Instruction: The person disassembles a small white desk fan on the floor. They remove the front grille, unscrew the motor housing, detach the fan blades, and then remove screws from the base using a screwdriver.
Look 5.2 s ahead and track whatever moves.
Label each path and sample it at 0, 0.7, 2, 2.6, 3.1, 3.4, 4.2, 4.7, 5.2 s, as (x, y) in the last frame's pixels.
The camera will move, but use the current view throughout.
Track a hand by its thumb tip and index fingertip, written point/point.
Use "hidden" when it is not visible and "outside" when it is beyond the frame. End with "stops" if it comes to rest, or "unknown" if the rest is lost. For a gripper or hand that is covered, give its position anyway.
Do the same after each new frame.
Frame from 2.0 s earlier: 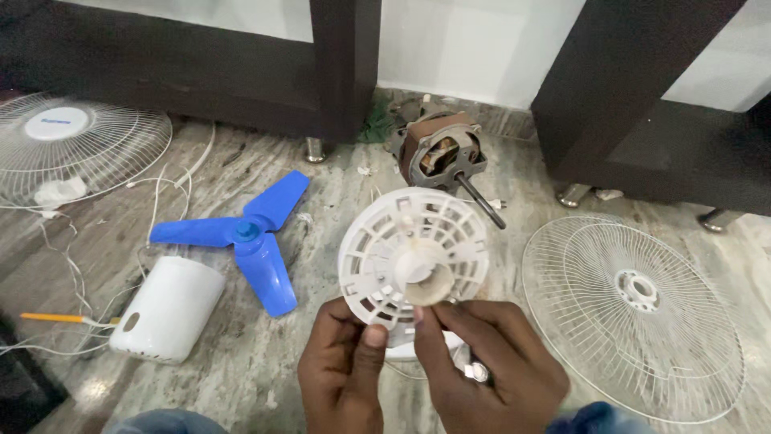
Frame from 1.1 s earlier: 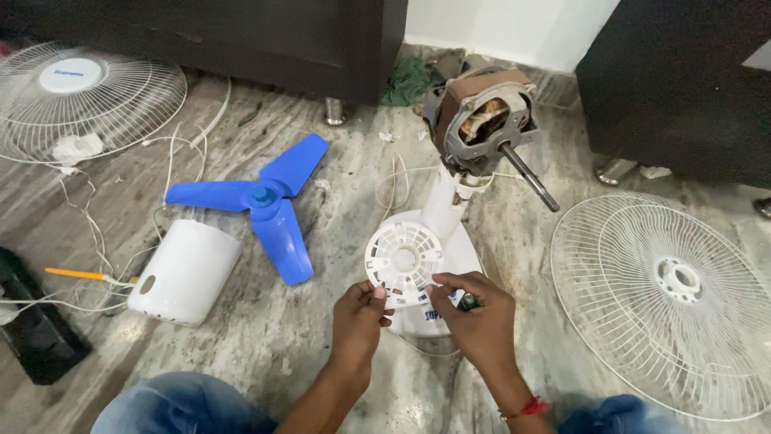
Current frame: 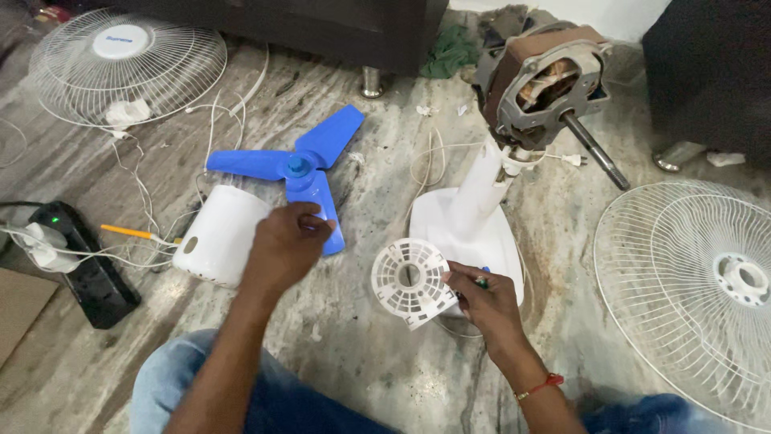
white round slotted motor cover: (411, 280) (371, 295) (380, 297) (380, 296) (383, 299) (385, 301) (367, 254) (344, 186) (293, 168)
green-handled screwdriver: (481, 283) (422, 297) (428, 293) (432, 292) (432, 291) (432, 291) (439, 275) (372, 264) (374, 226)
left hand: (328, 227)/(317, 213) (283, 249)/(281, 241) (379, 265)/(385, 261) (378, 264)/(379, 257) (377, 262)/(378, 259) (376, 265)/(380, 262) (356, 238)/(350, 237) (322, 181)/(329, 182) (262, 159)/(271, 159)
right hand: (445, 277)/(444, 267) (398, 295)/(407, 286) (404, 286)/(403, 278) (405, 286)/(404, 277) (406, 286)/(406, 277) (407, 286)/(405, 277) (425, 289)/(433, 261) (386, 287)/(382, 270) (383, 260)/(379, 245)

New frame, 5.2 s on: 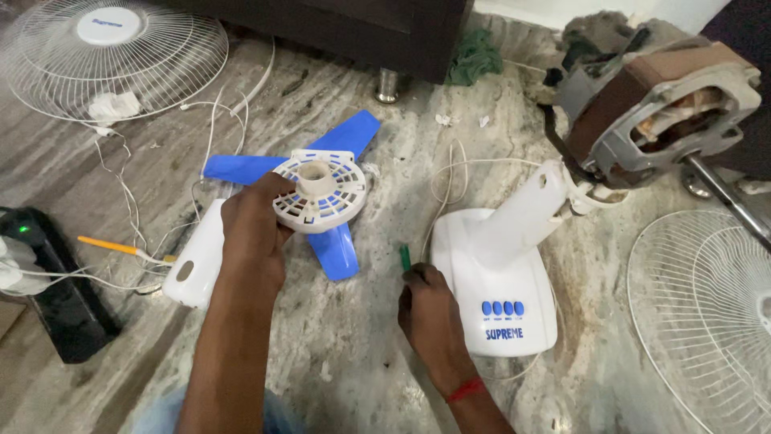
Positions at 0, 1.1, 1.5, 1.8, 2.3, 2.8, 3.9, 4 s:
white round slotted motor cover: (318, 190) (296, 171) (296, 170) (306, 182) (325, 199) (339, 208) stops
green-handled screwdriver: (406, 260) (338, 230) stops
small metal screw: hidden hidden hidden hidden (404, 201) (375, 211) (366, 221) (367, 221)
left hand: (285, 181)/(293, 179) (262, 172)/(261, 153) (261, 171)/(265, 149) (272, 177)/(273, 155) (296, 189)/(303, 165) (313, 196)/(318, 174) (320, 202)/(321, 175) (320, 203)/(321, 176)
right hand: (407, 293)/(403, 276) (303, 297)/(303, 299) (301, 300)/(300, 297) (355, 269)/(340, 252) (399, 209)/(407, 189) (377, 221)/(383, 205) (374, 228)/(375, 209) (375, 226)/(376, 210)

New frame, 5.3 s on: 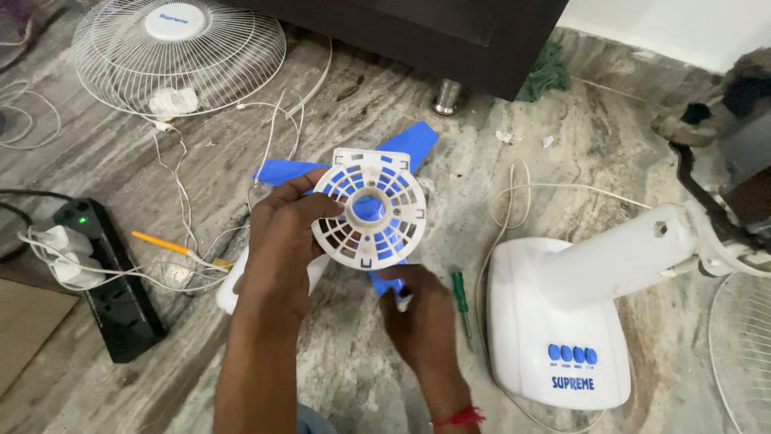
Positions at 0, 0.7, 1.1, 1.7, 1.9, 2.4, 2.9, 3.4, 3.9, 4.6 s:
white round slotted motor cover: (369, 210) (382, 213) (385, 215) (421, 234) (428, 240) (439, 243) (455, 252) (453, 256) (443, 265) (432, 259)
small metal screw: hidden hidden hidden (475, 261) (449, 267) (443, 273) hidden hidden hidden hidden
left hand: (335, 204)/(336, 176) (349, 206)/(349, 178) (353, 206)/(352, 178) (394, 229)/(389, 198) (405, 238)/(395, 206) (420, 243)/(409, 208) (434, 259)/(427, 215) (429, 256)/(423, 219) (430, 245)/(423, 216) (436, 318)/(398, 211)
right hand: (391, 295)/(387, 276) (335, 319)/(336, 313) (411, 280)/(408, 273) (480, 275)/(486, 256) (456, 281)/(460, 260) (451, 284)/(457, 271) (454, 291)/(484, 291) (489, 285)/(527, 285) (485, 277)/(484, 261) (446, 290)/(451, 289)

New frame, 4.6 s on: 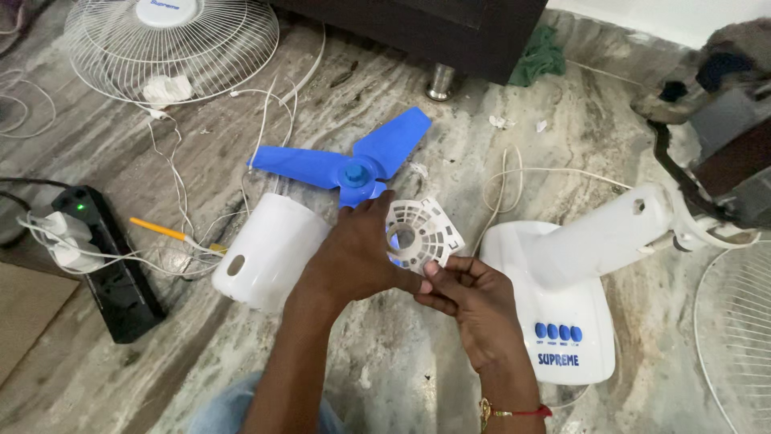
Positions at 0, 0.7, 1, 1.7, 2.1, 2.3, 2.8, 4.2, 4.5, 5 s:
white round slotted motor cover: (420, 236) (355, 301) (353, 310) (354, 262) (357, 258) (329, 265) stops
green-handled screwdriver: (453, 294) (453, 294) (453, 294) (465, 295) (471, 295) (474, 295) (468, 287) hidden hidden hidden
blue three-blade fan propeller: (355, 174) (355, 174) (352, 169) (350, 159) stops
left hand: (424, 292)/(387, 190) (361, 328)/(328, 277) (356, 333)/(327, 285) (342, 260)/(334, 253) (346, 255)/(340, 248) (387, 246)/(375, 235) (425, 223)/(422, 191) (553, 249)/(548, 211) (571, 321)/(577, 276) (602, 331)/(575, 238)
right hand: (434, 266)/(440, 266) (430, 270)/(417, 278) (419, 267)/(409, 267) (425, 268)/(421, 251) (433, 268)/(432, 255) (444, 275)/(456, 271) (442, 286)/(445, 262) outside outside (762, 357)/outside

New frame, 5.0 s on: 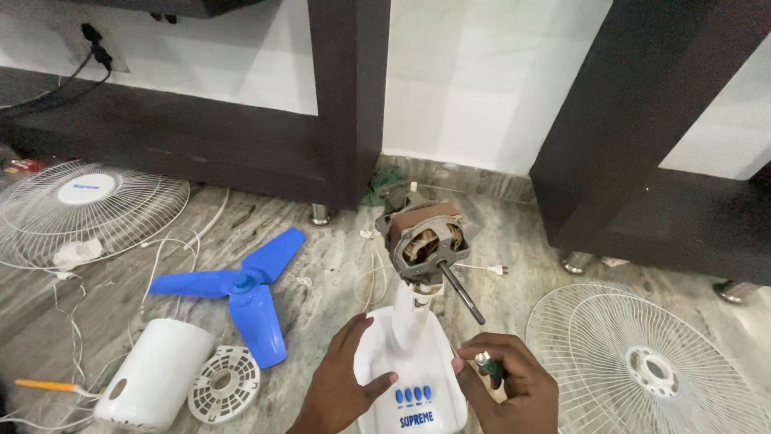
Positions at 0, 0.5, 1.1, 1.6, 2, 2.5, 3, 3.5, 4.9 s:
green-handled screwdriver: (492, 366) (468, 348) (462, 359) (453, 350) (410, 316) (430, 310) (445, 328) (461, 345) (501, 380)
white fan stand with exposed motor: (414, 313) (412, 315) (417, 318) (413, 319) (412, 305) (414, 306) (421, 320) (420, 327) (421, 333)
left hand: (394, 377)/(368, 313) (404, 383)/(370, 317) (399, 384)/(360, 327) (395, 388)/(353, 333) (392, 386)/(350, 336) (394, 388)/(350, 334) (395, 392)/(354, 334) (393, 401)/(359, 339) (393, 355)/(353, 312)
right hand: (457, 363)/(462, 351) (437, 350)/(445, 325) (442, 351)/(437, 331) (417, 348)/(436, 310) (381, 301)/(416, 309) (390, 312)/(412, 290) (410, 339)/(423, 293) (433, 354)/(442, 323) (475, 371)/(487, 385)

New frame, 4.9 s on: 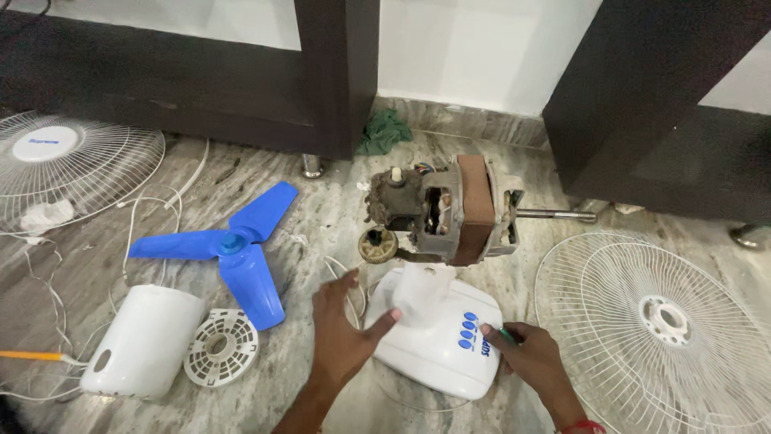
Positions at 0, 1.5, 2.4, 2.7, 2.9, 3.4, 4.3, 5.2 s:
white fan stand with exposed motor: (424, 289) (425, 287) (427, 284) (427, 283) (426, 285) (425, 286) (421, 292) (372, 276)
left hand: (398, 315)/(354, 271) (373, 265)/(337, 207) (378, 256)/(346, 210) (375, 253)/(347, 209) (376, 260)/(348, 212) (370, 262)/(350, 223) (402, 331)/(366, 302) (419, 353)/(396, 320)
right hand: (483, 328)/(494, 340) (482, 329)/(497, 343) (483, 330)/(497, 351) (483, 329)/(497, 351) (483, 330)/(497, 351) (482, 330)/(496, 352) (481, 332)/(500, 355) (477, 308)/(477, 322)

